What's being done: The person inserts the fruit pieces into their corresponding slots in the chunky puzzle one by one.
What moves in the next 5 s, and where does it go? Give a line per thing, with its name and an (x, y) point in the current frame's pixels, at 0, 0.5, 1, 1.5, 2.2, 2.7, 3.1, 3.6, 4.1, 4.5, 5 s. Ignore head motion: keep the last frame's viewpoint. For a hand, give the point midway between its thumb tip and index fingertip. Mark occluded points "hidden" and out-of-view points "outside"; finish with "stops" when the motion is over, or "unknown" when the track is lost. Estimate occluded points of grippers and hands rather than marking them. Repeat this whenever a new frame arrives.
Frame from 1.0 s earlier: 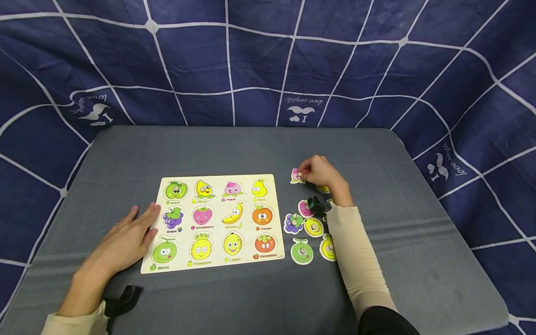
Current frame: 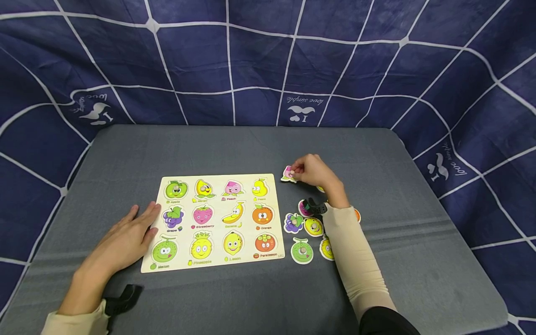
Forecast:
pink peach puzzle piece: (289, 174) (282, 176) (273, 179) (262, 182) (246, 184) (237, 187) stops
right hand: (290, 174) (282, 177) (273, 180) (261, 184) (245, 185) (236, 187) (231, 189) (229, 189) (229, 189) (228, 189) (236, 190)

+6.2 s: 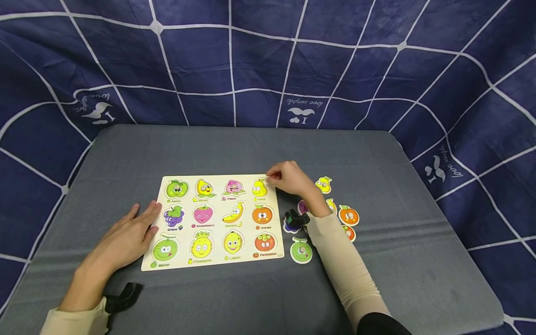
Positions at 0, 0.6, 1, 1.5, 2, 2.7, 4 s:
right hand: (263, 179) (283, 176) (295, 176) (306, 176) (318, 177) (323, 184) (323, 186)

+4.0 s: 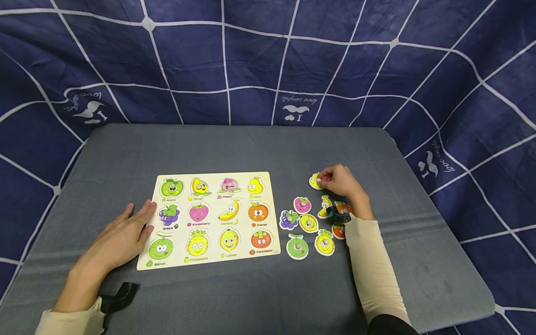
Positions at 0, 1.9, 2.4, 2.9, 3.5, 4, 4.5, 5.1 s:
yellow pear puzzle piece: (317, 181) (293, 181) (285, 181) (277, 181) (268, 182) (260, 183) (255, 185) (254, 185)
right hand: (318, 183) (292, 182) (284, 182) (276, 182) (267, 182) (259, 184) (253, 186) (253, 186)

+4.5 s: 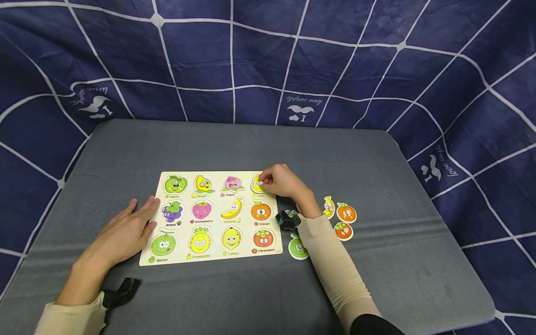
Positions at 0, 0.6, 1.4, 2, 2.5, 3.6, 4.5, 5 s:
right hand: (257, 185) (256, 185) (256, 185) (256, 185) (256, 185) (274, 197) (285, 212) (288, 220)

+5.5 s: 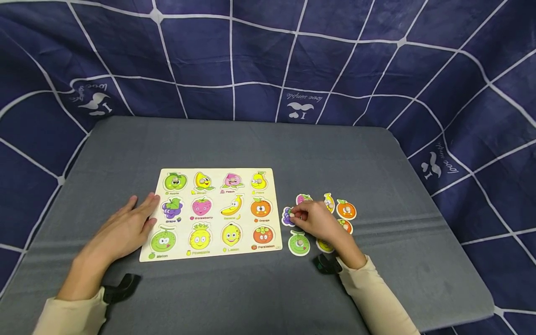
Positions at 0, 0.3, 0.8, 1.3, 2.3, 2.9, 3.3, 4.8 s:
purple grape puzzle piece: (290, 217) (289, 217) (289, 216) (289, 212) (267, 210) (248, 213) (237, 214) (205, 213)
right hand: (288, 220) (288, 220) (288, 220) (289, 215) (265, 211) (246, 214) (234, 214) (202, 213)

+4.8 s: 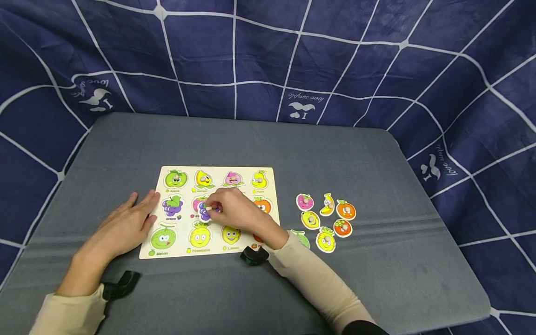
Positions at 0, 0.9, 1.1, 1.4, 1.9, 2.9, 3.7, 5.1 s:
purple grape puzzle piece: (206, 211) (193, 210) (190, 210) (185, 208) (179, 206) (171, 206) stops
right hand: (203, 211) (189, 210) (187, 210) (183, 209) (177, 207) (166, 207) (164, 206) (173, 207)

